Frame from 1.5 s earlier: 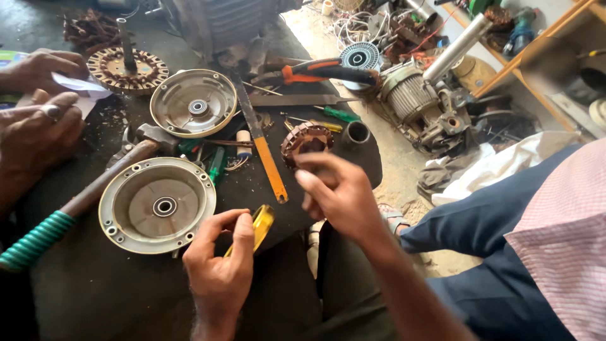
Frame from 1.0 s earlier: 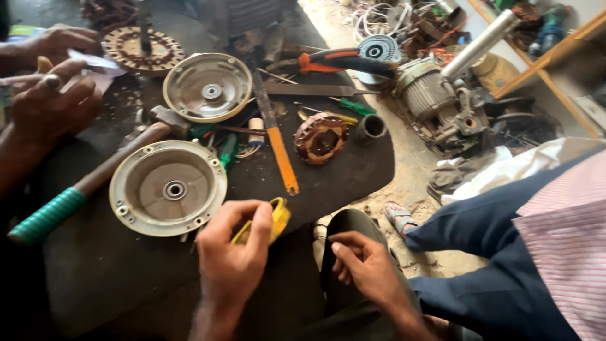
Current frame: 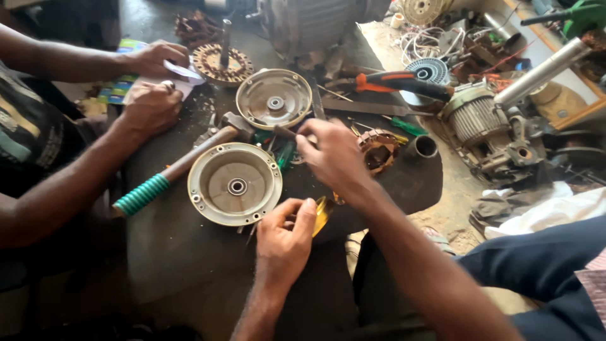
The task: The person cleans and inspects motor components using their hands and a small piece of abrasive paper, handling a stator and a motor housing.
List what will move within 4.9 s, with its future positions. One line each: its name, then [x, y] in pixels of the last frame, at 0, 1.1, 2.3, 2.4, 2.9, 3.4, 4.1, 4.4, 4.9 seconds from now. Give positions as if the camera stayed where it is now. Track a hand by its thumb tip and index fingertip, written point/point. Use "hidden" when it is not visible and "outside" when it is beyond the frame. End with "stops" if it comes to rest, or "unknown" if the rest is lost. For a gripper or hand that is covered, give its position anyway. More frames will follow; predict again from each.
yellow-gold metal ring: [315, 219] [343, 199] [337, 201] [340, 200] [336, 203] [336, 204] [339, 201] stops
small brown abrasive strip: [295, 136] [357, 235] [362, 227] [365, 227] [363, 226] [365, 238] [364, 249] hidden hidden
left hand: [311, 202]/[314, 210] [354, 181]/[337, 184] [350, 177]/[341, 184] [350, 177]/[341, 185] [350, 176]/[339, 185] [349, 176]/[339, 185] [351, 177]/[339, 186] [352, 179]/[338, 188] [349, 185]/[339, 192]
right hand: [304, 142]/[306, 138] [363, 221]/[346, 220] [386, 222]/[360, 214] [393, 221]/[363, 214] [387, 234]/[363, 217] [380, 237]/[362, 231] [364, 240]/[362, 230] [332, 223]/[329, 226] [319, 225]/[321, 225]

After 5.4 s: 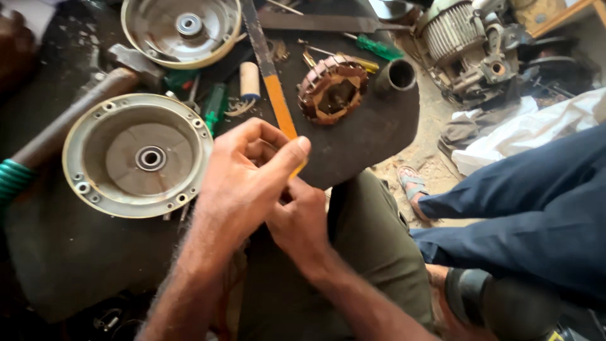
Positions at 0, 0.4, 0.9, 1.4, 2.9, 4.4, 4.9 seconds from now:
yellow-gold metal ring: [294, 170] [296, 174] [295, 170] [298, 170] [295, 167] [303, 167] [313, 156]
left hand: [303, 147]/[291, 154] [303, 148]/[288, 156] [301, 144]/[287, 154] [304, 146]/[289, 154] [303, 143]/[290, 152] [312, 142]/[295, 149] [317, 133]/[299, 134]
right hand: [257, 193]/[264, 183] [255, 196]/[254, 192] [258, 196]/[262, 189] [266, 197]/[265, 182] [262, 193]/[265, 189] [259, 187]/[263, 177] [301, 192]/[302, 184]

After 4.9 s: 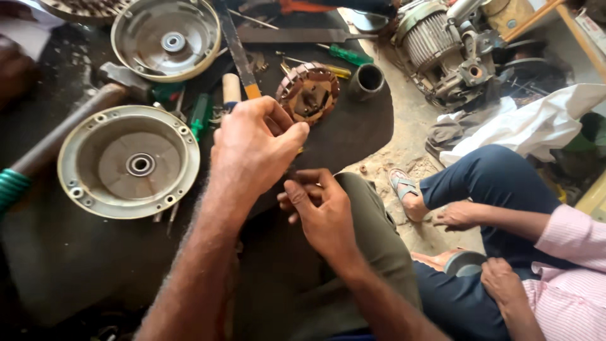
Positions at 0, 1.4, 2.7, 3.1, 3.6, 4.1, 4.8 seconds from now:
yellow-gold metal ring: [297, 152] hidden [293, 148] [288, 147] [282, 145] [280, 150] [272, 148]
left hand: [299, 130]/[285, 133] [299, 124]/[287, 129] [302, 118]/[283, 123] [302, 121]/[284, 123] [285, 116]/[270, 122] [282, 119]/[272, 125] [276, 119]/[269, 127]
right hand: [291, 187]/[293, 181] [276, 174]/[274, 182] [270, 181]/[271, 189] [271, 176]/[274, 193] [255, 170]/[256, 185] [258, 175]/[257, 191] [248, 176]/[250, 195]

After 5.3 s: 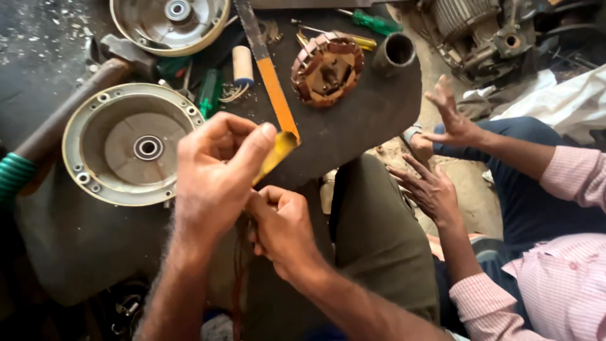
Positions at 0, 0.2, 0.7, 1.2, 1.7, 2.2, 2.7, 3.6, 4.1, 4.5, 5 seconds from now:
yellow-gold metal ring: [272, 159] [266, 154] [272, 155] [278, 156] [279, 155] [284, 148] [282, 147] [285, 165] [292, 169] [267, 154] [282, 134]
left hand: [271, 130]/[266, 137] [263, 126]/[259, 132] [269, 126]/[263, 132] [275, 124]/[268, 133] [274, 122]/[270, 130] [279, 117]/[273, 125] [277, 119]/[271, 128] [288, 134]/[280, 143] [300, 175]/[289, 158] [268, 155]/[256, 143] [289, 144]/[271, 134]
right hand: [247, 183]/[254, 209] [248, 184]/[251, 207] [246, 178]/[251, 204] [245, 174]/[252, 197] [245, 181]/[248, 203] [249, 182]/[249, 200] [247, 174]/[248, 197] [408, 214]/[403, 211] [406, 183]/[400, 180] [379, 157]/[372, 154] [304, 172]/[300, 173]

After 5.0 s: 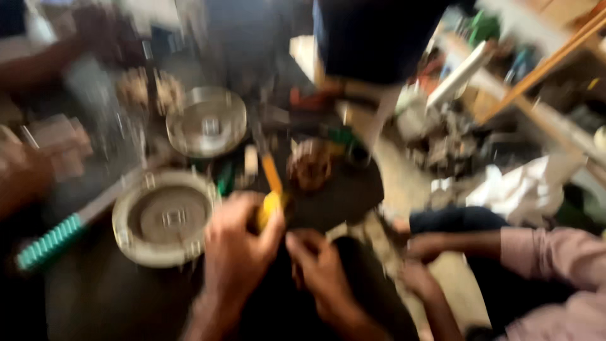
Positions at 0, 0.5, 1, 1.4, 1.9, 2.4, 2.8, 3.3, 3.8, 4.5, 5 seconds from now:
yellow-gold metal ring: [271, 210] [265, 206] [259, 220] [260, 215] [260, 214] [263, 206] [268, 211] [277, 209] [278, 209] [281, 210] [277, 204]
left hand: [275, 217]/[263, 211] [278, 196]/[271, 192] [263, 202]/[263, 197] [269, 211]/[267, 202] [270, 206]/[268, 200] [281, 200]/[276, 196] [286, 200]/[283, 197] [296, 202]/[289, 200] [298, 202]/[290, 200] [296, 196]/[289, 195] [294, 194]/[287, 194]
right hand: [291, 242]/[288, 244] [268, 228]/[274, 231] [259, 243]/[267, 251] [258, 237]/[266, 246] [264, 238]/[270, 247] [263, 233]/[273, 242] [268, 236]/[277, 244] [271, 237]/[276, 241] [271, 240]/[275, 238] [273, 232]/[278, 232] [275, 233]/[282, 239]

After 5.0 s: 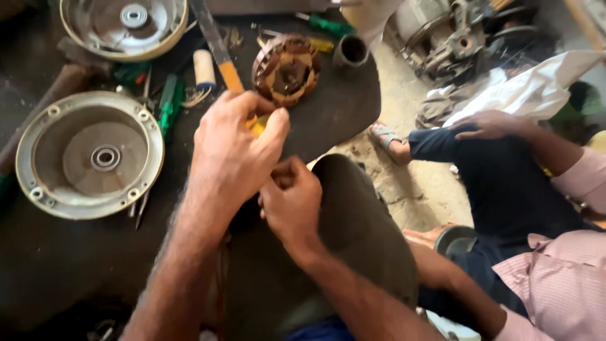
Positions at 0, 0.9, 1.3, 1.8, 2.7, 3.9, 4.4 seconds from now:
yellow-gold metal ring: [258, 127] [264, 129] [267, 125] [270, 122] [271, 123] [260, 123] [269, 124]
right hand: [258, 164]/[267, 171] [263, 158]/[275, 166] [263, 160]/[269, 151] [258, 158]/[268, 152] [263, 169]/[263, 171] [288, 165]/[281, 157] [290, 177]/[292, 167]

